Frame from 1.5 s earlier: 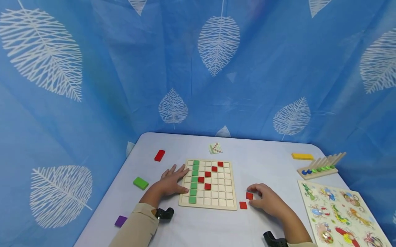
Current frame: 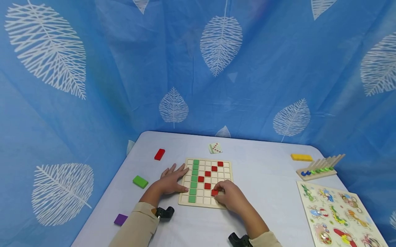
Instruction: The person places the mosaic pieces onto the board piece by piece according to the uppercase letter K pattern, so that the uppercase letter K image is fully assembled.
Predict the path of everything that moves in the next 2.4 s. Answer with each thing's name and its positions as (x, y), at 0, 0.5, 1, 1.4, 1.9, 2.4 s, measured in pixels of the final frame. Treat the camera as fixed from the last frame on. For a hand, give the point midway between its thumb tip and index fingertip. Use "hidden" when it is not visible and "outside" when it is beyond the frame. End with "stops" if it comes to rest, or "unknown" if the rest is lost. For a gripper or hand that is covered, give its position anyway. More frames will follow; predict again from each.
red square mosaic tile: (243, 205) (243, 205) (243, 205) (243, 205) (243, 206) (225, 200)
right hand: (217, 196) (215, 196) (240, 196) (244, 209) (244, 209) (227, 203)

